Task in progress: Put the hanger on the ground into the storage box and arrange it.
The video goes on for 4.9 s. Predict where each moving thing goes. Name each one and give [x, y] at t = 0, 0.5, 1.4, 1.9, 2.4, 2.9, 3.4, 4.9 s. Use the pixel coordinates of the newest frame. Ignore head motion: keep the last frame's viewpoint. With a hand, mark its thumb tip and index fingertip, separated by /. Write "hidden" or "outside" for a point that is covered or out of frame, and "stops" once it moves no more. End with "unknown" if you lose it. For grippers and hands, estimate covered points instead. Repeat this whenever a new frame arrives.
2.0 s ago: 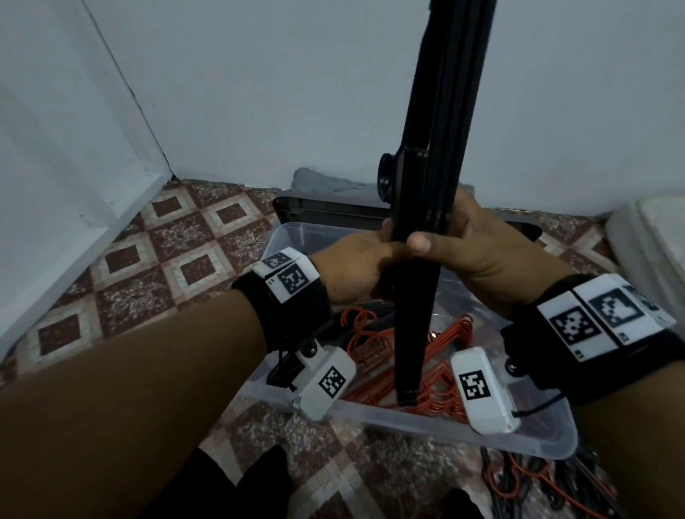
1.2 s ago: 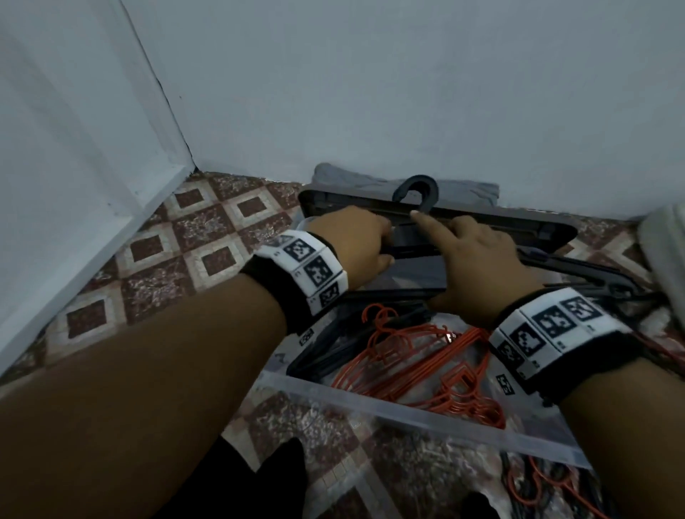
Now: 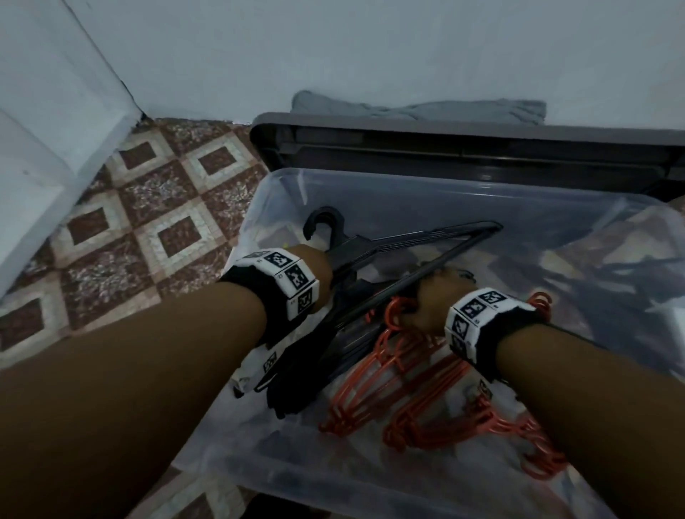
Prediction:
stack of black hangers: [351, 278] [357, 287] [324, 440] hidden hidden hidden hidden hidden
red hanger: [385, 362] [400, 370] [457, 378] outside [665, 303] outside outside outside
red hanger: hidden hidden [415, 383] [415, 383] [423, 362] [444, 299] outside [684, 480]
left hand: [307, 290]/[297, 291] [318, 296]/[301, 292] [377, 277]/[348, 273] [352, 283]/[327, 284] [402, 333]/[404, 321] [472, 206]/[465, 197] [535, 224]/[537, 251] [600, 270]/[528, 303]
right hand: [389, 317]/[399, 282] [414, 347]/[404, 325] [461, 310]/[445, 301] outside outside/[662, 141] outside outside outside/[637, 201]

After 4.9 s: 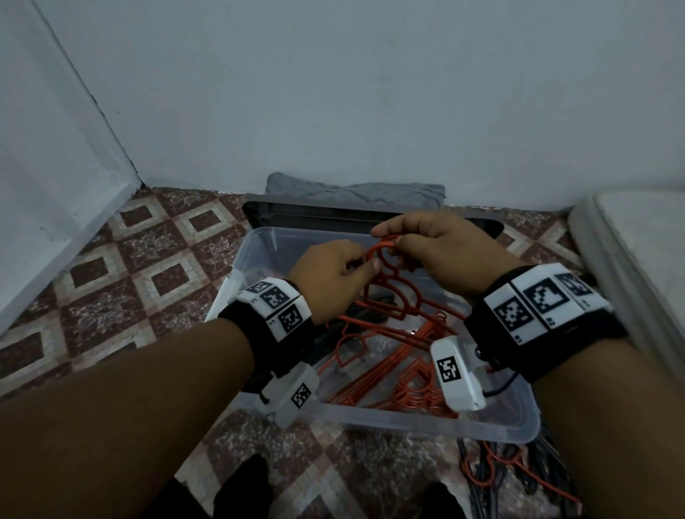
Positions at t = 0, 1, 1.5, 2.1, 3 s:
red hanger: [396, 294] [398, 290] [404, 284] [427, 280] [385, 278]
red hanger: [383, 310] [390, 303] [402, 288] [422, 285] [382, 287]
red hanger: [353, 362] [353, 362] [353, 362] [334, 323] [380, 297]
left hand: [380, 261]/[363, 277] [327, 280]/[312, 294] [331, 323]/[330, 309] [369, 257]/[373, 258] [383, 350]/[358, 368]
right hand: [400, 240]/[374, 236] [397, 256]/[387, 248] [420, 245]/[408, 241] [448, 236]/[432, 231] [400, 227]/[381, 223]

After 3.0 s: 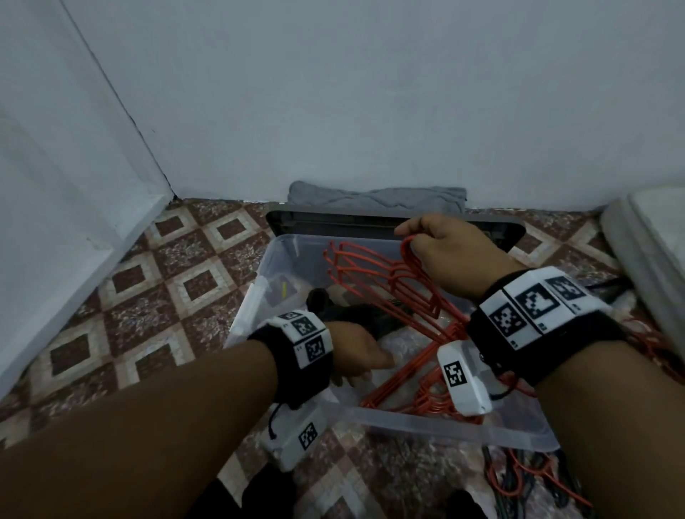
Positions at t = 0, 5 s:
left hand: [401, 353]/[378, 372] [599, 510]/[555, 457]
right hand: [416, 234]/[397, 231] outside

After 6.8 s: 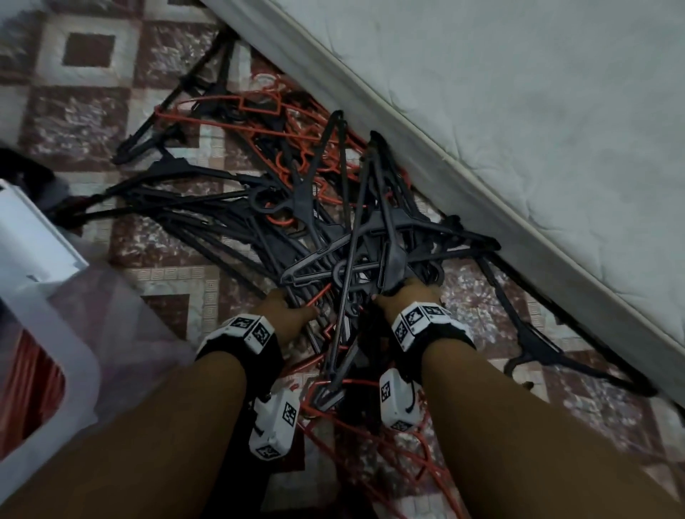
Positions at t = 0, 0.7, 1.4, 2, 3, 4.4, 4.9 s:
tangled bunch of mostly black hangers: [353, 273] [344, 255] [338, 216] [353, 109] outside outside outside
black hanger: [385, 230] [361, 211] [371, 155] outside hidden outside outside
left hand: [317, 306]/[291, 296] [341, 308]/[334, 301] [343, 297]/[338, 261] [348, 254]/[360, 228] [252, 92]/[287, 41] outside outside
right hand: [367, 289]/[395, 290] [346, 307]/[378, 269] [358, 273]/[366, 245] [379, 212]/[394, 177] [408, 45]/outside outside outside

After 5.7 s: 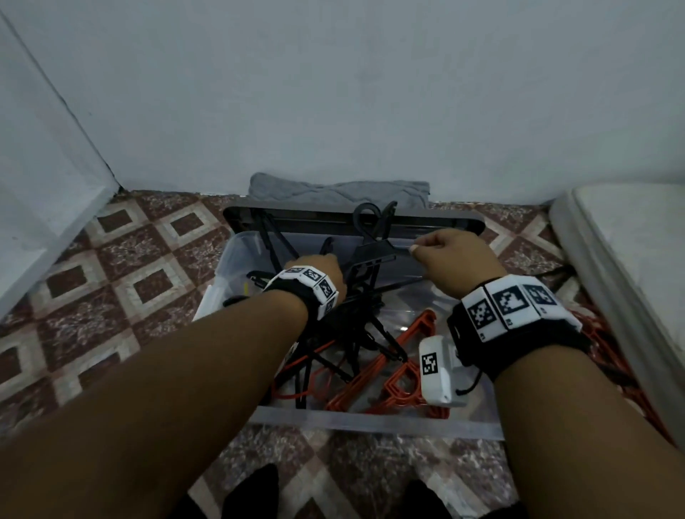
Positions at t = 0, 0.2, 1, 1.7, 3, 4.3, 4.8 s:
tangled bunch of mostly black hangers: [342, 310] [349, 313] [328, 313] [331, 313] [340, 320] [327, 311] [342, 323]
black hanger: [372, 262] [374, 271] [365, 265] [381, 212] [358, 258] [348, 232] [396, 208]
left hand: [342, 284]/[327, 269] [324, 304]/[321, 298] [310, 224]/[315, 227] [294, 334]/[286, 333] [307, 296]/[317, 299] [348, 318]/[336, 332] [308, 296]/[320, 298]
right hand: [413, 243]/[412, 248] [418, 237]/[417, 239] [394, 242]/[389, 242] [435, 193]/[425, 195] [420, 231]/[397, 224] [412, 213]/[389, 200] [463, 216]/[444, 197]

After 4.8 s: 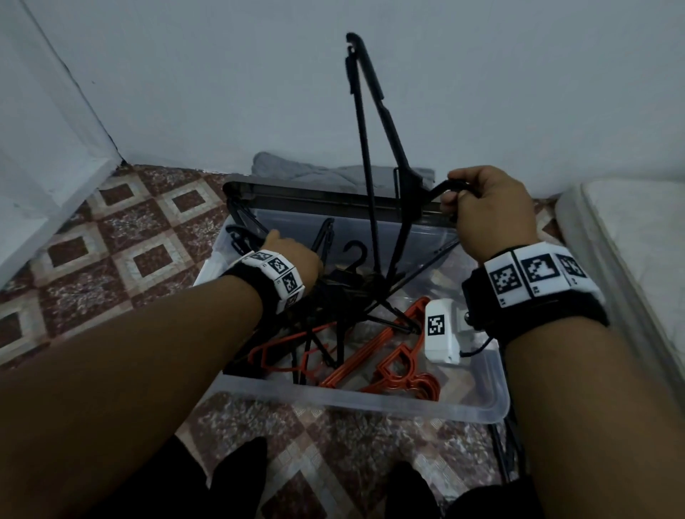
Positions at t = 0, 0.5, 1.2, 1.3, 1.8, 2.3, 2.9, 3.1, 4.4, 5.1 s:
tangled bunch of mostly black hangers: [342, 297] [342, 297] [342, 297] [342, 297] [342, 297] [342, 297] [342, 297] [342, 297] [342, 297] [331, 284]
black hanger: [396, 187] [467, 216] [405, 254] [398, 251] [387, 246] [420, 239] [352, 278] [342, 284] [441, 247] [451, 235]
black hanger: [289, 294] [285, 293] [359, 270] [358, 264] [346, 264] [325, 273] [335, 287] [328, 285] [436, 254] [445, 243]
left hand: [304, 274]/[317, 278] [294, 272]/[297, 279] [315, 234]/[328, 235] [316, 233]/[328, 234] [361, 220]/[362, 190] [335, 207]/[335, 205] [369, 212]/[380, 198] [371, 220]/[378, 201] [334, 260]/[312, 227] [264, 229]/[264, 227]
right hand: [463, 198]/[445, 178] [505, 210]/[497, 199] [428, 196]/[408, 191] [418, 197]/[400, 192] [385, 209]/[378, 190] [443, 182]/[433, 177] [389, 187]/[385, 201] [379, 199]/[374, 207] [457, 182]/[445, 169] [485, 170]/[468, 163]

